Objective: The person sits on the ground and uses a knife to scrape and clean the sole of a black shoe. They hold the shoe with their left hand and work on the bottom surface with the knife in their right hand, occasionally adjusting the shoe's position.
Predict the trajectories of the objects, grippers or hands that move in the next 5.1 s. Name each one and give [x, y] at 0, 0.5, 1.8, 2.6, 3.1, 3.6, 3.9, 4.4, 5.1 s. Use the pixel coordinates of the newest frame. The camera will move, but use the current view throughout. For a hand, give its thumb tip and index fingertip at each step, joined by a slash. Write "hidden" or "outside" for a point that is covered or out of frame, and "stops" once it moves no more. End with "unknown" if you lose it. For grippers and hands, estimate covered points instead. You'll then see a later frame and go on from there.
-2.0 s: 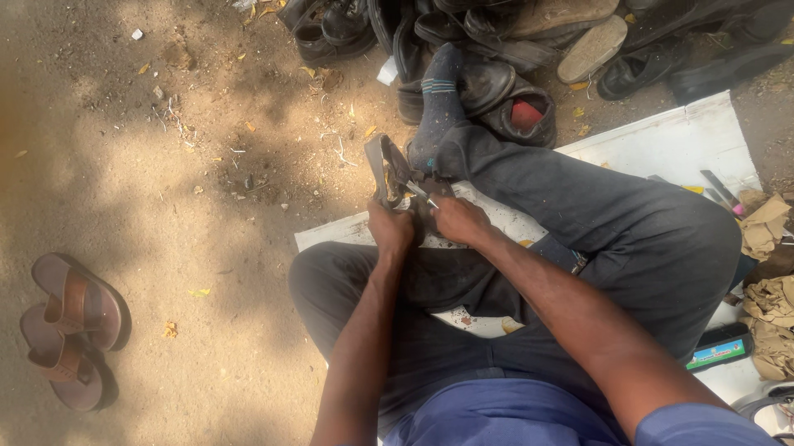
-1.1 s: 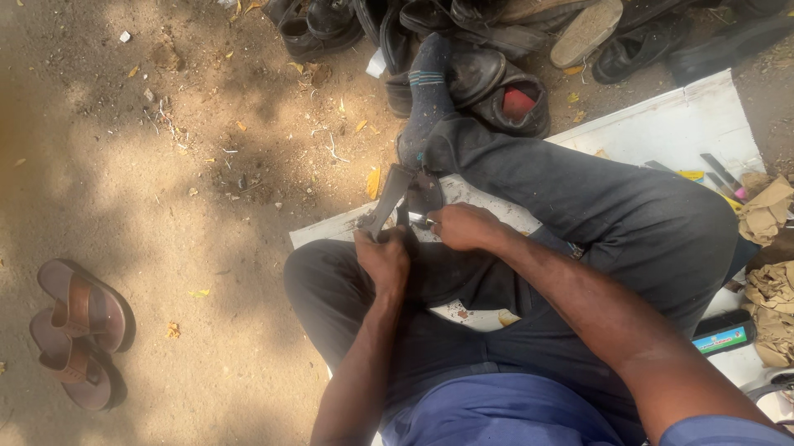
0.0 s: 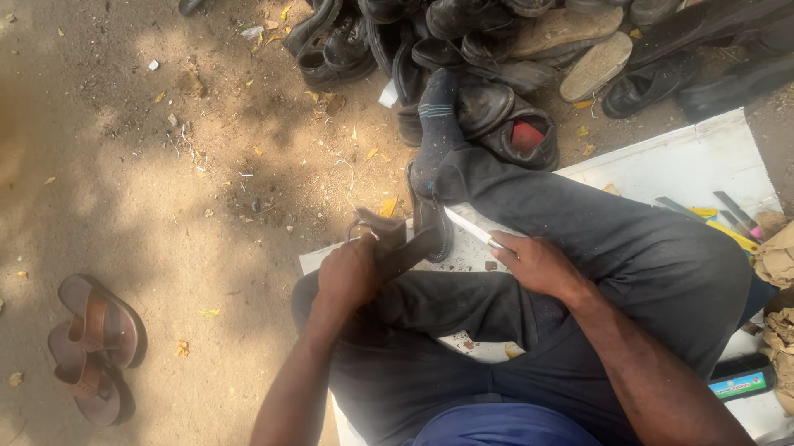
knife with yellow-trimmed handle: [486, 238] [452, 235] [525, 193] [557, 169] [543, 179] [496, 207] [476, 225] [452, 243] [426, 248]
dusty lace-up shoe: [519, 77] [519, 77] [519, 77] [495, 51] [363, 171] [374, 193] [379, 212] stops
left hand: [368, 261]/[368, 249] [724, 357]/[774, 336] [246, 28]/[266, 42] [527, 66]/[532, 42] [330, 195]/[335, 195] [372, 211]/[363, 209] [390, 221]/[371, 214] [392, 215]/[377, 218] [392, 215]/[381, 218]
right hand: [494, 251]/[488, 234] [464, 250]/[461, 233] [523, 210]/[527, 191] [552, 185]/[542, 171] [539, 196]/[529, 183] [494, 227]/[489, 214] [477, 246]/[473, 227] [456, 252]/[458, 251] [428, 252]/[422, 247]

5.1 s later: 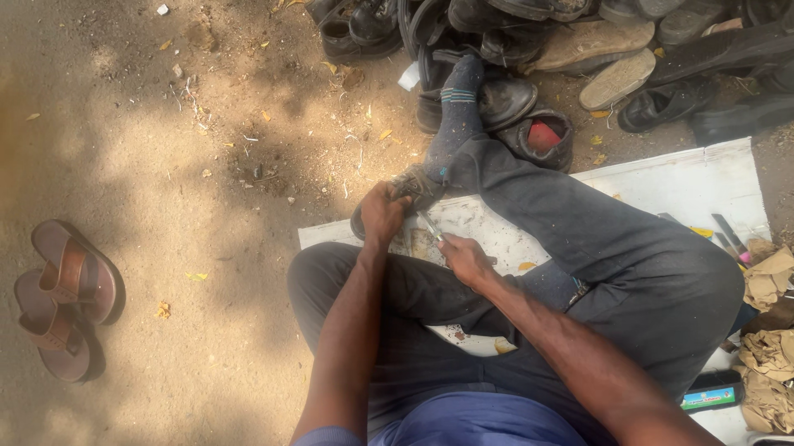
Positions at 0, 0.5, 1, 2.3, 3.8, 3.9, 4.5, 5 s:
knife with yellow-trimmed handle: [437, 234] [423, 230] [418, 250] [426, 252] [454, 251] [470, 271] [468, 245] [462, 255]
dusty lace-up shoe: [399, 196] [407, 198] [408, 199] [404, 206] [441, 192] [447, 192] [455, 194] [457, 190]
left hand: [407, 198]/[396, 199] [412, 197]/[404, 203] [411, 192]/[402, 198] [394, 237]/[393, 225] [455, 204]/[450, 206] [464, 200]/[462, 206] [469, 187]/[464, 185] [485, 199]/[480, 197]
right hand: [439, 239]/[433, 234] [424, 235]/[420, 243] [416, 251]/[412, 261] [427, 257]/[426, 268] [454, 260]/[458, 256] [464, 277]/[468, 275] [463, 255]/[468, 250] [456, 267]/[451, 272]

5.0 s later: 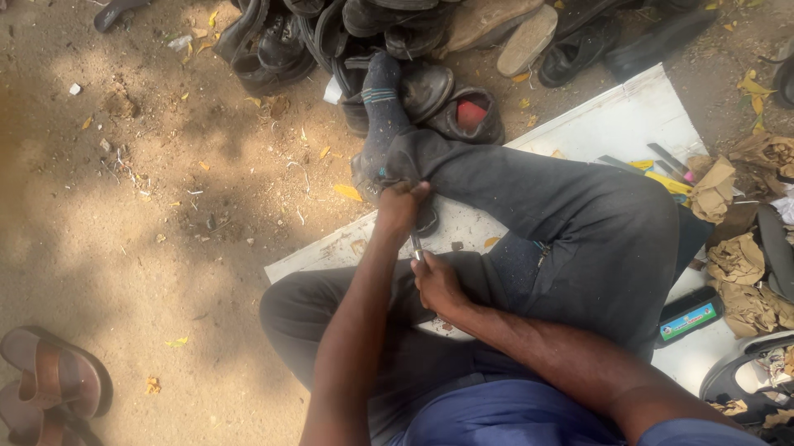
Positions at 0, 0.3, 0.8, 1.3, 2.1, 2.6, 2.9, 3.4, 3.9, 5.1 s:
knife with yellow-trimmed handle: [418, 249] [434, 259] [474, 246] [534, 227] [418, 218] [438, 214] [412, 205] [405, 215] [392, 218] [414, 196]
dusty lace-up shoe: [395, 188] [399, 198] [361, 216] [352, 225] [354, 213] [357, 216] [353, 221] [354, 215] [365, 205] [377, 198]
left hand: [425, 190]/[421, 189] [403, 221]/[406, 214] [405, 199]/[406, 203] [373, 185]/[370, 190] [374, 179]/[372, 191] [375, 181]/[373, 191] [369, 185]/[370, 199] [360, 186]/[366, 192] [350, 187]/[356, 188] [379, 189]/[373, 183]
right hand: [414, 262]/[412, 268] [445, 275]/[451, 272] outside [544, 236]/[520, 223] [419, 230]/[410, 222] [444, 221]/[446, 222] [414, 207]/[422, 210] [407, 218]/[411, 221] [397, 228]/[403, 229] [420, 203]/[426, 202]

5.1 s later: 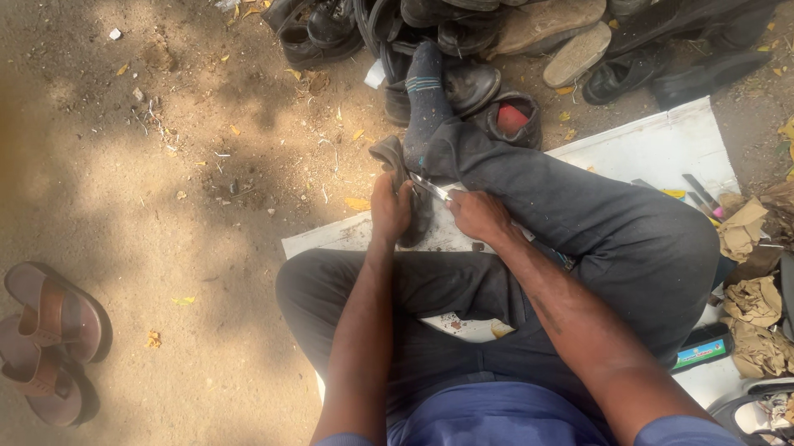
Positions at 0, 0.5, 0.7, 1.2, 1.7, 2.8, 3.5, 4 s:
knife with yellow-trimmed handle: [443, 195] [440, 202] [442, 252] [443, 268] [434, 275] [422, 269] [411, 226] [412, 238]
dusty lace-up shoe: [404, 192] [408, 191] [407, 195] [409, 198] [410, 194] [354, 225] [346, 220] [357, 204]
left hand: [409, 183]/[402, 176] [408, 182]/[402, 181] [404, 182]/[399, 184] [393, 177]/[396, 183] [395, 182]/[400, 186] [369, 192]/[345, 167] [391, 235]/[391, 231] [395, 231]/[393, 232]
right hand: [448, 202]/[453, 202] [448, 213]/[453, 218] [447, 250]/[451, 254] [442, 278]/[449, 281] [427, 289]/[430, 298] [430, 281]/[431, 267] [414, 234]/[407, 218] [424, 243]/[419, 233]

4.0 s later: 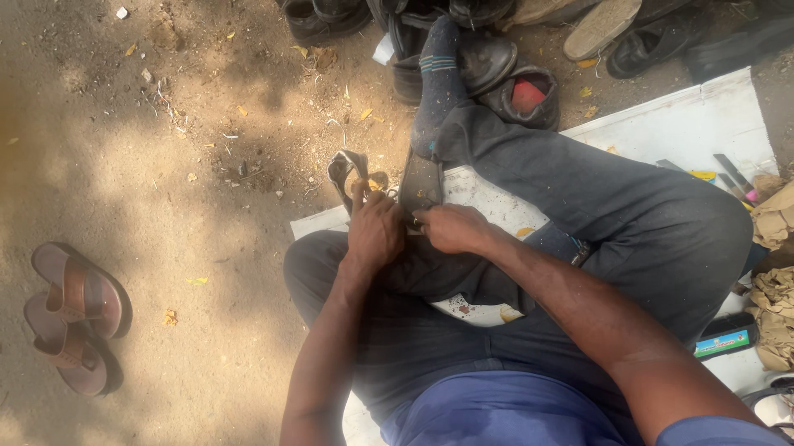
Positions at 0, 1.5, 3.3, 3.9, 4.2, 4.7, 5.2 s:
knife with yellow-trimmed handle: [416, 224] [443, 220] [489, 157] [482, 166] [474, 188] [483, 197] [469, 200]
dusty lace-up shoe: [360, 188] [312, 151] hidden hidden hidden hidden hidden
black leather shoe: hidden outside outside [364, 132] [371, 178] [375, 181] [357, 169]
left hand: [398, 217]/[396, 218] [326, 159]/[320, 164] outside [409, 129]/[398, 115] [410, 175]/[397, 163] [380, 194]/[378, 179] [387, 166]/[354, 148]
right hand: [427, 230]/[423, 219] [451, 229]/[443, 213] [494, 174]/[492, 150] [483, 180]/[480, 154] [478, 202]/[476, 176] [488, 214]/[486, 187] [471, 213]/[469, 187]

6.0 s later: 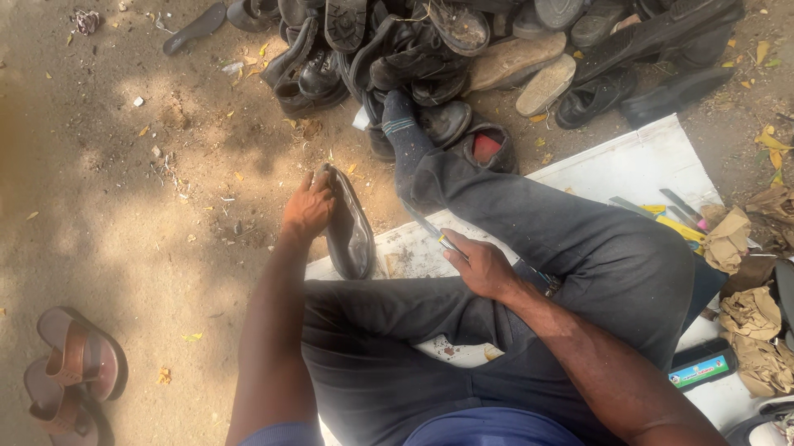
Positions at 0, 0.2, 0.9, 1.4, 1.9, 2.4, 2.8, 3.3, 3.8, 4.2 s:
knife with yellow-trimmed handle: [443, 240] [442, 239] [426, 248] [393, 222] [400, 230] [399, 231] [397, 239] [400, 276] [448, 272] [458, 262]
black leather shoe: [346, 223] [347, 224] [370, 215] [366, 217] [376, 212] [379, 212] [383, 212] [380, 214] [382, 221] [395, 210]
left hand: [330, 209]/[331, 198] [320, 223]/[320, 215] [378, 227]/[376, 228] [379, 225]/[383, 222] [384, 226]/[385, 222] [385, 224]/[385, 221] [387, 223]/[385, 218] [384, 222]/[383, 217] [377, 252]/[383, 254] [410, 229]/[398, 232]
right hand: [448, 254]/[446, 230] [445, 252]/[444, 227] [435, 262]/[433, 244] [398, 231]/[398, 214] [406, 239]/[405, 222] [407, 239]/[411, 252] [396, 246]/[399, 242] [400, 289]/[402, 288] [453, 282]/[453, 279] [458, 271]/[464, 270]

